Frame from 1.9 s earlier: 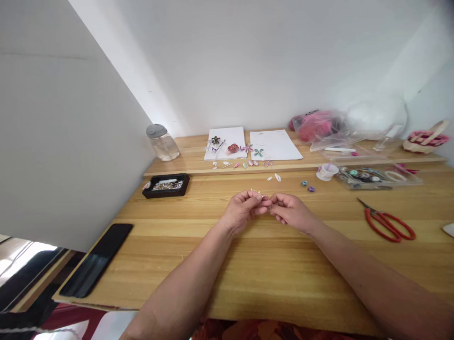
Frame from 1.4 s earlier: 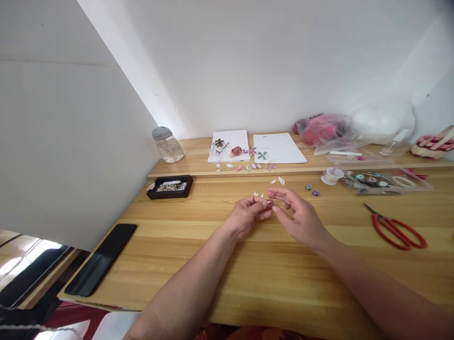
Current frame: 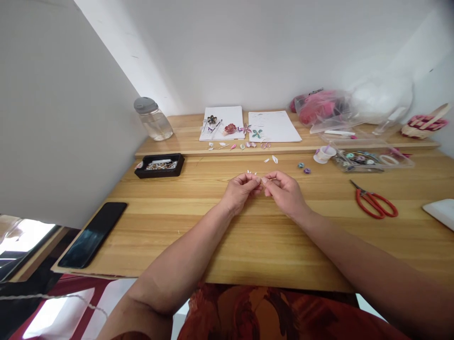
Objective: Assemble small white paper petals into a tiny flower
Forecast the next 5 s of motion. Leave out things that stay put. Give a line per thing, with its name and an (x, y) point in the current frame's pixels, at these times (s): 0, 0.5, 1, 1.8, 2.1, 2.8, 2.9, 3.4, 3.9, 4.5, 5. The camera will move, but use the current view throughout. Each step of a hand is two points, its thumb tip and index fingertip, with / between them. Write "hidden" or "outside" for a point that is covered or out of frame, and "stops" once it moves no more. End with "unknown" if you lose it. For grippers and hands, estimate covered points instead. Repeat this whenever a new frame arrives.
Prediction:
left hand: (265, 178)/(258, 180) (266, 181)/(259, 177) (265, 177)/(258, 182) (267, 180)/(259, 185) (261, 175)/(258, 182) (256, 171)/(255, 184) (255, 170)/(255, 184) (255, 176)/(259, 177) (259, 173)/(258, 182) (264, 180)/(259, 184) (263, 180)/(258, 183)

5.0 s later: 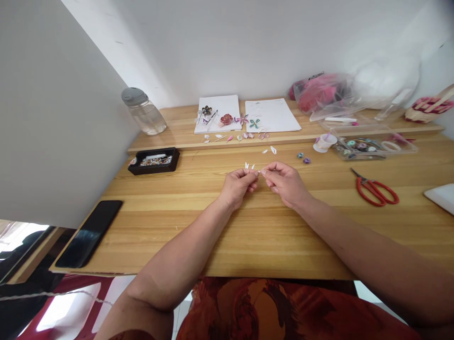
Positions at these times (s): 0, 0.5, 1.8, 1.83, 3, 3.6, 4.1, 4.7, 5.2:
right hand: (260, 170)/(266, 173) (257, 176)/(261, 179) (258, 178)/(261, 181) (259, 179)/(261, 182) (260, 175)/(261, 178) (264, 175)/(263, 177) (258, 178)/(261, 182) (261, 173)/(264, 175) (261, 177)/(262, 179)

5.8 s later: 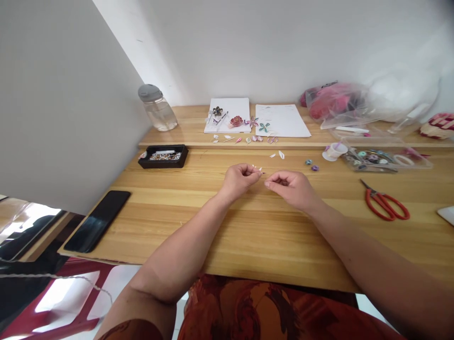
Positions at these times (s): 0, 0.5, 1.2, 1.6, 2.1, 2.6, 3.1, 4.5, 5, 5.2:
left hand: (264, 173)/(259, 176) (272, 181)/(266, 183) (271, 182)/(266, 184) (264, 172)/(259, 175) (272, 180)/(266, 183) (264, 179)/(260, 181) (270, 174)/(264, 178) (264, 173)/(258, 175) (273, 183)/(266, 184) (270, 173)/(262, 177)
right hand: (265, 183)/(267, 187) (271, 175)/(271, 178) (270, 176)/(271, 178) (265, 183)/(267, 186) (270, 176)/(270, 178) (269, 180)/(268, 182) (266, 180)/(267, 184) (267, 182)/(265, 184) (269, 176)/(269, 178) (267, 177)/(268, 180)

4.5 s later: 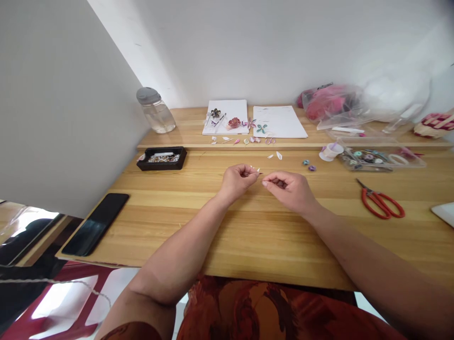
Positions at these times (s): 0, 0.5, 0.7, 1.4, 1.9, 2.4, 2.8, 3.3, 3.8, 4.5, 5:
left hand: (262, 173)/(256, 176) (270, 183)/(264, 185) (267, 173)/(260, 177) (270, 184)/(265, 186) (262, 180)/(258, 181) (267, 174)/(260, 178) (262, 184)/(260, 184) (265, 172)/(258, 175) (268, 186)/(265, 187) (262, 182)/(260, 183) (268, 175)/(262, 179)

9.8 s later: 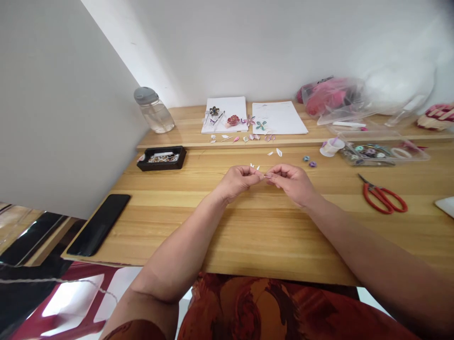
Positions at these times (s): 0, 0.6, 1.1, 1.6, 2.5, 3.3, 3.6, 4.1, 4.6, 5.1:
left hand: (266, 177)/(261, 179) (267, 184)/(261, 185) (260, 172)/(255, 175) (268, 178)/(261, 181) (266, 184)/(261, 185) (263, 182)/(259, 182) (268, 181)/(263, 182) (260, 170)/(255, 173) (269, 182)/(264, 183) (260, 169)/(255, 172)
right hand: (265, 175)/(267, 177) (266, 174)/(267, 177) (264, 180)/(264, 183) (266, 175)/(267, 177) (265, 176)/(266, 179) (267, 177)/(267, 180) (266, 174)/(268, 178) (261, 183)/(263, 186) (266, 175)/(270, 178) (261, 180)/(264, 183)

